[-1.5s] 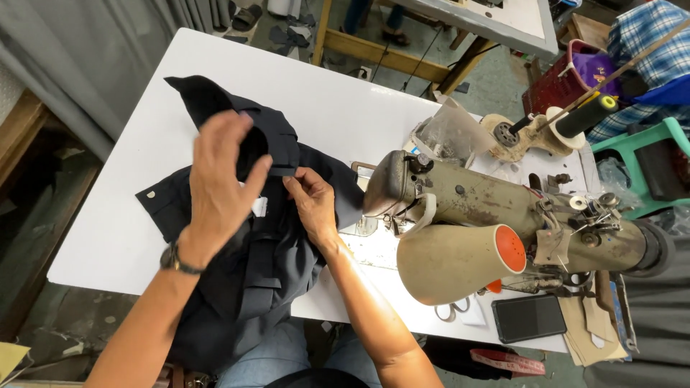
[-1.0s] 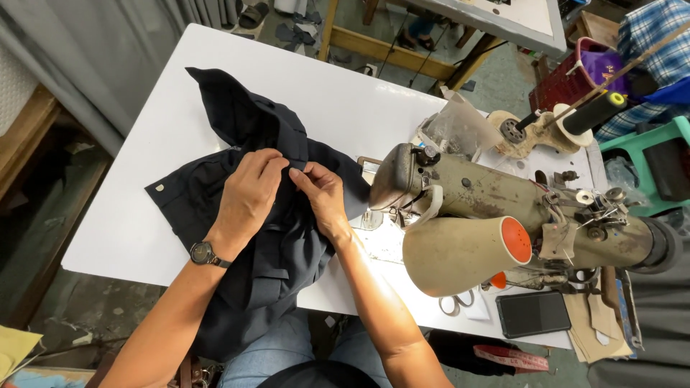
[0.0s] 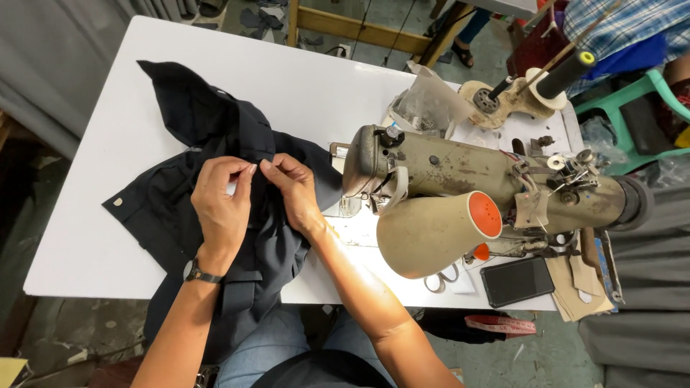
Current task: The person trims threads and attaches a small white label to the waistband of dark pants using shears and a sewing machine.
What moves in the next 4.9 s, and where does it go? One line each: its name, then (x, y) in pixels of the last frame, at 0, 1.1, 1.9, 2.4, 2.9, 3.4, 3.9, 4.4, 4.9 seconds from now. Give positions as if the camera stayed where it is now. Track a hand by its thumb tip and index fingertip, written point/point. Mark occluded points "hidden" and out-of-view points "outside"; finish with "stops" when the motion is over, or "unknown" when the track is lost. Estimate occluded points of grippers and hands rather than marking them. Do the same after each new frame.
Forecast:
dark pants: (246, 210) (241, 218) (237, 216) (237, 216) (237, 223) (240, 221) (238, 221) (241, 219) (247, 227)
left hand: (253, 163)/(247, 168) (205, 150)/(212, 157) (253, 164)/(251, 166) (232, 163)/(236, 177) (232, 166)/(235, 178) (247, 178)/(241, 170) (222, 162)/(222, 177) (245, 175)/(245, 187) (244, 185)/(245, 197)
right hand: (265, 162)/(267, 170) (274, 157)/(283, 160) (277, 163)/(274, 159) (277, 168)/(276, 165) (255, 181)/(262, 171) (258, 179)/(265, 173) (261, 179)/(267, 173) (261, 183)/(267, 175) (258, 195)/(261, 185)

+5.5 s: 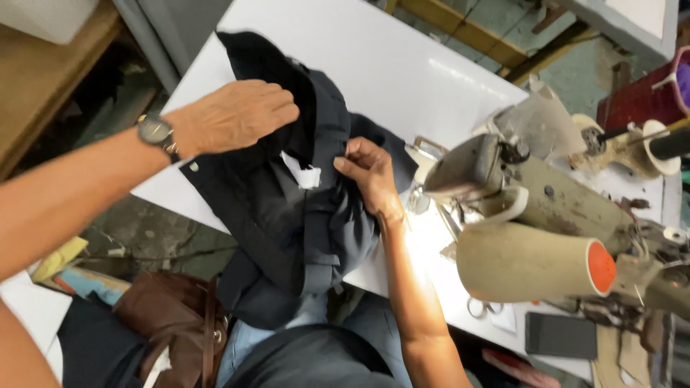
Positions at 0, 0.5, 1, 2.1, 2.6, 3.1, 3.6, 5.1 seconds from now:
dark pants: (302, 194) (301, 197) (313, 190) (309, 198) (309, 201) (307, 201) (321, 198) (321, 206)
large metal shears: (480, 305) (480, 305) (474, 289) (385, 215) (373, 200) (397, 230) (490, 307) (478, 308)
left hand: (276, 108)/(283, 118) (329, 156)/(329, 126) (331, 153)/(324, 115) (289, 120)/(297, 146) (302, 124)/(307, 141) (292, 115)/(285, 107) (335, 146)/(337, 129) (359, 185)/(371, 179)
right hand: (331, 162)/(338, 155) (351, 185)/(352, 168) (481, 297)/(479, 291) (398, 255)/(405, 243) (397, 238)/(397, 226) (411, 271)/(420, 259) (484, 309)/(495, 302) (375, 181)/(377, 183)

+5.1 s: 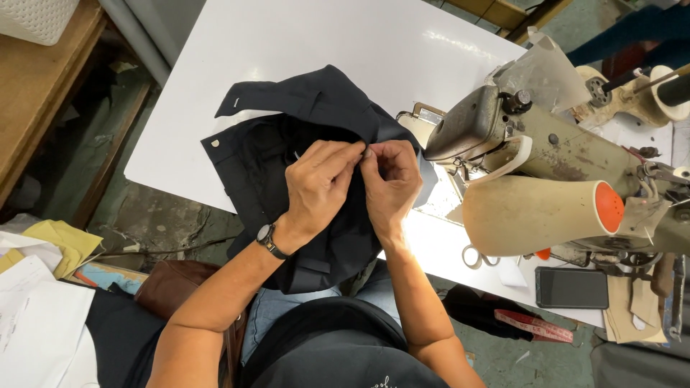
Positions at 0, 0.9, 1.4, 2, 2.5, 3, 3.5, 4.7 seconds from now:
dark pants: (318, 178) (325, 185) (323, 186) (324, 185) (320, 187) (323, 188) stops
left hand: (354, 153)/(365, 145) (362, 155)/(368, 143) (355, 149)/(361, 136) (368, 163)/(373, 149) (357, 160)/(359, 150) (362, 160)/(364, 149) (360, 162)/(364, 153) (352, 156)/(358, 151)
right hand: (370, 148)/(372, 150) (369, 157)/(373, 152) (356, 172)/(360, 173) (374, 160)/(380, 155) (361, 171)/(363, 173) (370, 164)/(375, 159) (372, 167)/(373, 168) (379, 176)/(378, 179)

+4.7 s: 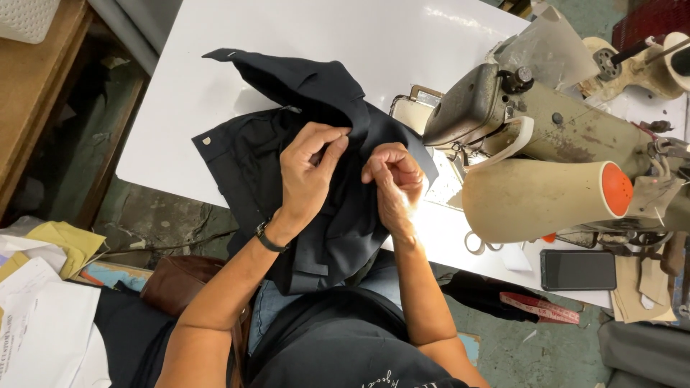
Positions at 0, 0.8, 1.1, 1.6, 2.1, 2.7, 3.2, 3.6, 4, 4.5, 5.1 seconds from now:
dark pants: (318, 175) (316, 176) (316, 178) (316, 173) (317, 177) (319, 179) (319, 176) (317, 178) (317, 179) (317, 183) (315, 190)
left hand: (343, 137)/(350, 130) (368, 138)/(356, 137) (331, 125)/(334, 154) (324, 98)/(320, 124) (334, 146)/(330, 117) (337, 148)/(339, 123) (339, 153)/(353, 137) (333, 143)/(338, 124) (338, 147)/(342, 127) (333, 145)/(341, 128) (331, 140)/(337, 122)
right hand: (374, 156)/(372, 159) (374, 143)/(372, 144) (356, 140)/(353, 145) (316, 211)/(319, 222) (352, 150)/(353, 142) (353, 150)/(356, 145) (352, 148)/(357, 147) (349, 164)/(352, 168) (343, 160)/(365, 140) (350, 146)/(353, 144) (354, 142)/(356, 142)

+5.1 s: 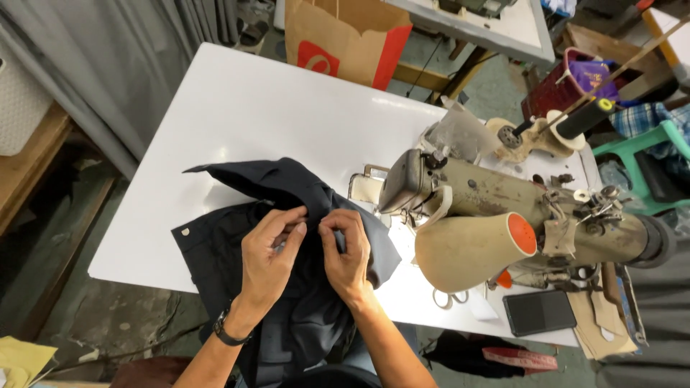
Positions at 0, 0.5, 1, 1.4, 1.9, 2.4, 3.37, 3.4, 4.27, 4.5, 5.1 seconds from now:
dark pants: (291, 269) (281, 257) (284, 247) (287, 261) (286, 268) (286, 272) (285, 266) (285, 267) (274, 262) (272, 260) (270, 254)
left hand: (303, 223)/(306, 207) (313, 227)/(303, 212) (308, 222)/(302, 211) (308, 223)/(302, 212) (291, 221)/(299, 221) (285, 218)/(289, 217) (304, 196)/(310, 181) (303, 195)/(307, 179) (292, 190)/(295, 178) (292, 190)/(292, 180) (292, 186)/(295, 173)
right hand: (322, 222)/(324, 223) (318, 225)/(316, 229) (319, 229)/(315, 228) (322, 228)/(317, 230) (310, 228)/(307, 232) (299, 235)/(297, 240) (301, 216)/(314, 195) (300, 216)/(312, 196) (299, 195)/(303, 191) (299, 196)/(303, 190) (306, 188)/(306, 182)

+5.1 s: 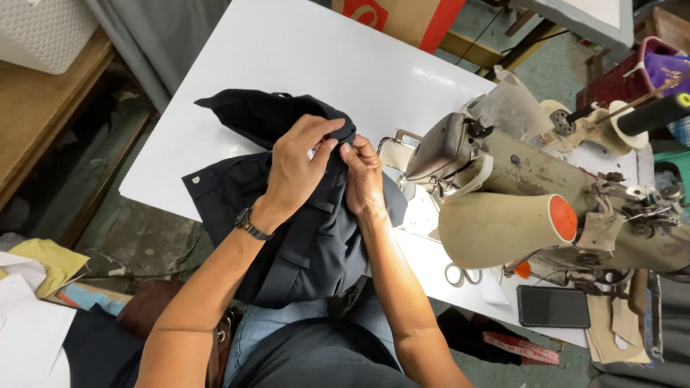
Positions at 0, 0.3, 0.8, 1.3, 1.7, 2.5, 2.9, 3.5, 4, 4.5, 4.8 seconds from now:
large metal shears: (460, 272) (460, 272) (460, 272) (460, 272) (460, 272) (460, 272) (460, 272) (464, 273) (450, 271) (381, 229) (353, 212)
white fabric strip: (495, 292) (495, 292) (495, 292) (495, 292) (495, 292) (495, 292) (495, 292) (495, 292) (481, 324) (363, 317) (368, 264)
left hand: (334, 137)/(340, 122) (334, 143)/(345, 127) (335, 138)/(343, 136) (332, 135)/(331, 143) (325, 133)/(323, 141) (322, 127)/(324, 132) (324, 124)/(324, 132) (316, 116)/(316, 129) (307, 119)/(311, 132) (303, 125)/(310, 135) (312, 125)/(309, 137)
right hand: (344, 143)/(346, 138) (352, 142)/(347, 141) (347, 147)/(342, 143) (345, 150)/(339, 149) (342, 148)/(339, 146) (332, 153)/(335, 147) (423, 257)/(423, 245) (463, 275)/(470, 276) (465, 322)/(465, 323) (399, 272)/(395, 272) (384, 243)/(380, 252)

